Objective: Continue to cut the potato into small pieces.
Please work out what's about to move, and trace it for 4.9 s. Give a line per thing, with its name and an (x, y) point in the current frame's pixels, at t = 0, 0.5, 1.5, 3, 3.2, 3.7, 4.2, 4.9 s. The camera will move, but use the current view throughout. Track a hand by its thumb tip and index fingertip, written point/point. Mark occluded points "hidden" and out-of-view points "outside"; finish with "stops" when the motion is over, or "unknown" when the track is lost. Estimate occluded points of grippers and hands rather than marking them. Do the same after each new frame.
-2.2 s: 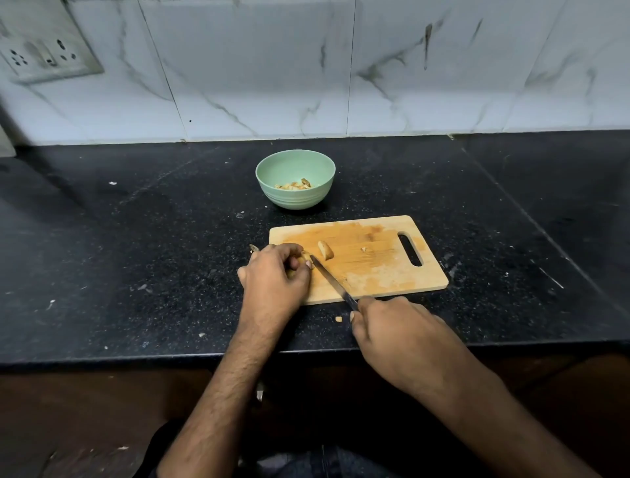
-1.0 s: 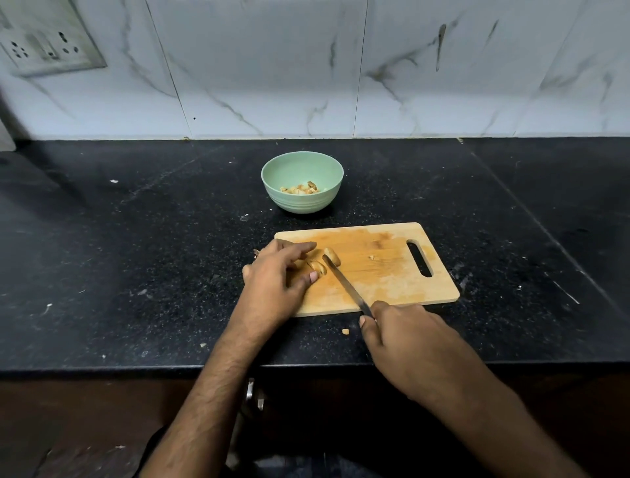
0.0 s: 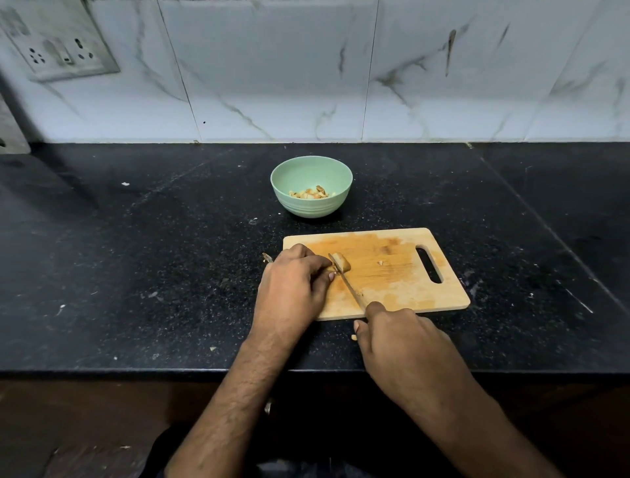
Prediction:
black-handled kitchen knife: (360, 303) (356, 297) (353, 303) (348, 301) (343, 296) (366, 320) (369, 303) (399, 279)
left hand: (333, 268)/(332, 258) (337, 264)/(330, 261) (327, 268)/(326, 264) (321, 276)/(321, 271) (319, 277)/(320, 277) (319, 275)/(316, 275) (323, 287)/(349, 259) (315, 274)/(328, 250)
right hand: (354, 309)/(362, 311) (355, 305)/(361, 306) (348, 308)/(354, 313) (346, 306)/(352, 313) (339, 297)/(344, 303) (366, 325)/(369, 335) (363, 299)/(369, 303) (393, 277)/(401, 282)

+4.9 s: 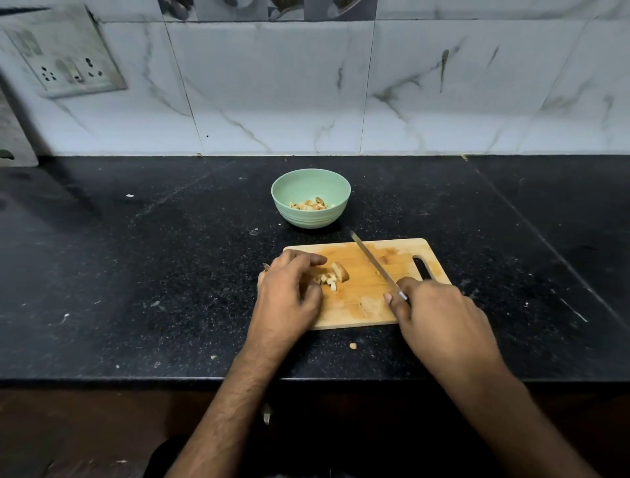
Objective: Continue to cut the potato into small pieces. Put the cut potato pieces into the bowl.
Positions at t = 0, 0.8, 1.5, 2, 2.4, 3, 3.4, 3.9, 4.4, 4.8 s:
bunch of potato slivers: (328, 281) (325, 281) (317, 279) (330, 272) (337, 263) (340, 264) (329, 197) (319, 172) (314, 201) hidden
left hand: (314, 283)/(327, 260) (284, 271)/(285, 250) (284, 259)/(282, 240) (300, 262)/(301, 245) (333, 282)/(325, 265) (318, 283)/(322, 283) (306, 184)/(303, 183) (296, 184)/(296, 175) (301, 181)/(300, 176) (303, 203)/(304, 197)
right hand: (389, 286)/(398, 291) (312, 282)/(321, 253) (321, 290)/(293, 271) (319, 270)/(311, 265) (334, 259)/(333, 253) (339, 263)/(338, 256) (330, 199)/(328, 194) (320, 170)/(318, 164) (322, 168)/(313, 167) (326, 189)/(318, 188)

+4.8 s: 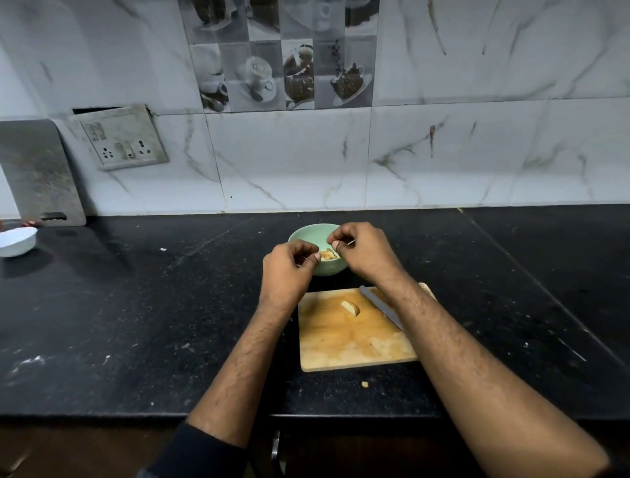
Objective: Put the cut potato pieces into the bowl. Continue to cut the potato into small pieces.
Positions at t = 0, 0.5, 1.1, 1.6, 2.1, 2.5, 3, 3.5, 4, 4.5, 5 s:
black-handled kitchen knife: (402, 326) (403, 328) (404, 330) (392, 333) (387, 346) (382, 339) (382, 338) (394, 354) (418, 355) (417, 347) (414, 352)
potato wedge: (349, 307) (348, 306) (348, 326) (351, 322) (350, 318) (358, 320) (359, 323) (358, 322) (360, 320) (367, 320) (367, 317)
left hand: (317, 254)/(317, 249) (333, 307)/(332, 297) (348, 333)/(345, 311) (358, 329)/(352, 309) (356, 323)/(351, 312) (364, 319)/(354, 311) (354, 319)/(352, 311) (353, 318)/(353, 313) (355, 318)/(350, 307) (366, 316)/(371, 306) (377, 324)/(359, 306)
right hand: (336, 242)/(330, 241) (347, 312)/(347, 297) (403, 325)/(407, 307) (388, 334)/(386, 337) (376, 346)/(376, 334) (387, 341)/(388, 341) (387, 340)/(387, 348) (397, 359)/(398, 369) (418, 354)/(419, 371) (412, 347)/(415, 360) (407, 350)/(413, 361)

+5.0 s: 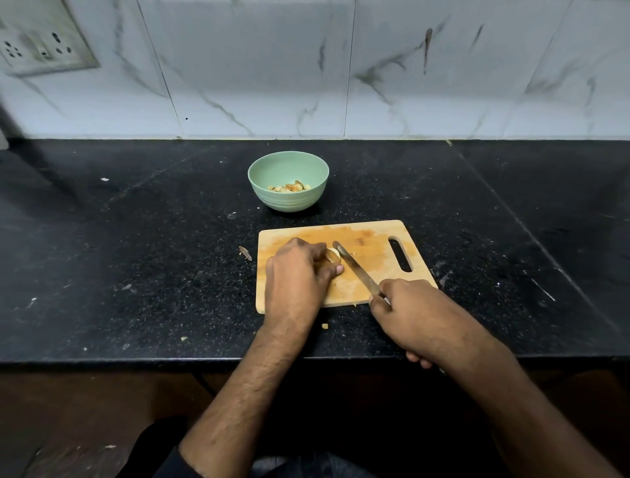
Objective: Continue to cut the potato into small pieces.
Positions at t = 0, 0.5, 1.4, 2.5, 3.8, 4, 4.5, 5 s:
black-handled kitchen knife: (378, 294) (375, 290) (350, 294) (363, 278) (362, 276) (361, 276) (357, 279) (380, 301)
left hand: (343, 263)/(325, 245) (335, 259)/(329, 234) (338, 259)/(327, 234) (337, 255)/(330, 232) (336, 256)/(332, 241) stops
right hand: (372, 290)/(378, 301) (370, 289)/(376, 299) (337, 305)/(350, 312) (354, 274)/(365, 284) (358, 276)/(367, 290) (359, 278)/(362, 285) (361, 278)/(359, 282) (384, 302)/(389, 322)

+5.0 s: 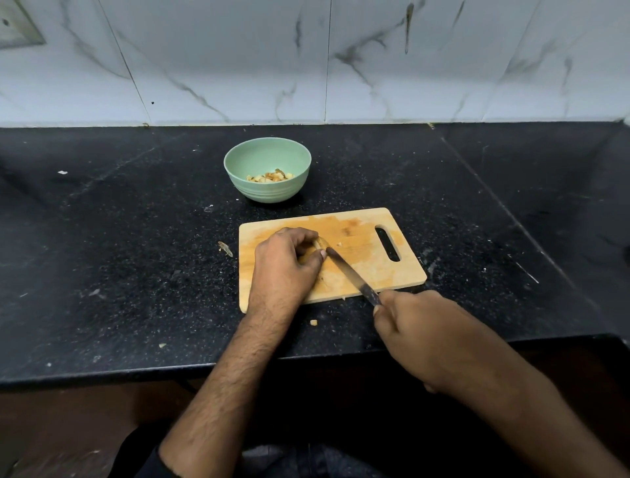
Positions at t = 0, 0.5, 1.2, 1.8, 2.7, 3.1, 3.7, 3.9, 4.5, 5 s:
black-handled kitchen knife: (370, 295) (369, 292) (373, 279) (352, 273) (362, 293) (346, 274) (345, 280) (358, 291) (374, 270) (370, 257)
left hand: (324, 249)/(317, 233) (334, 251)/(314, 223) (316, 251)/(312, 219) (321, 246)/(313, 240) (323, 240)/(313, 237) (312, 247)/(308, 239) (314, 245)/(308, 244) (314, 245)/(306, 242) (309, 250)/(306, 236) (308, 246)/(301, 243)
right hand: (375, 296)/(380, 316) (369, 294)/(374, 310) (369, 278)/(374, 292) (348, 272)/(354, 280) (366, 298)/(372, 313) (347, 276)/(353, 288) (344, 282)/(349, 288) (359, 298)/(364, 306) (362, 264)/(375, 275) (367, 258)/(371, 246)

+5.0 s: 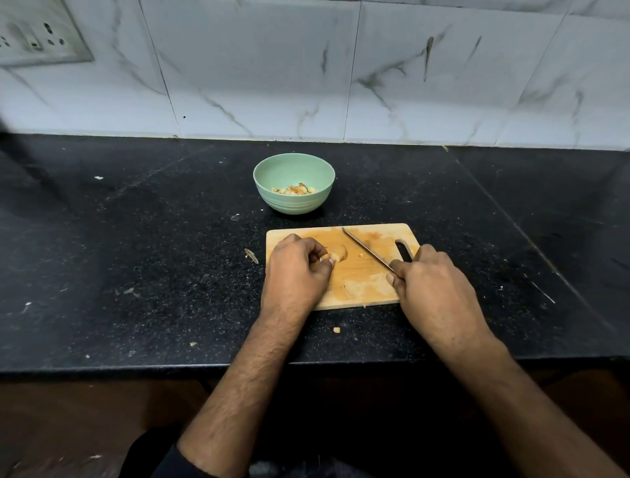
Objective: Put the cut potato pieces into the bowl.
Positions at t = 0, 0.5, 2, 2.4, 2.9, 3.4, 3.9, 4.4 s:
black-handled kitchen knife: (391, 270) hidden hidden (394, 271) (394, 271) (403, 257) (396, 252) (396, 236)
potato wedge: (335, 255) (323, 258) (299, 186) hidden hidden hidden hidden hidden
left hand: (331, 256)/(325, 254) (311, 252)/(316, 250) (283, 165)/(283, 158) (315, 186)/(314, 182) (362, 257)/(360, 246) (360, 243)/(356, 247) (298, 172)/(292, 174) (295, 182)/(285, 175)
right hand: (389, 270)/(391, 259) (337, 255)/(326, 247) (312, 160)/(307, 159) (344, 179)/(340, 182) (391, 277)/(392, 262) (397, 264)/(399, 250) (365, 235)/(366, 227) (325, 209)/(329, 201)

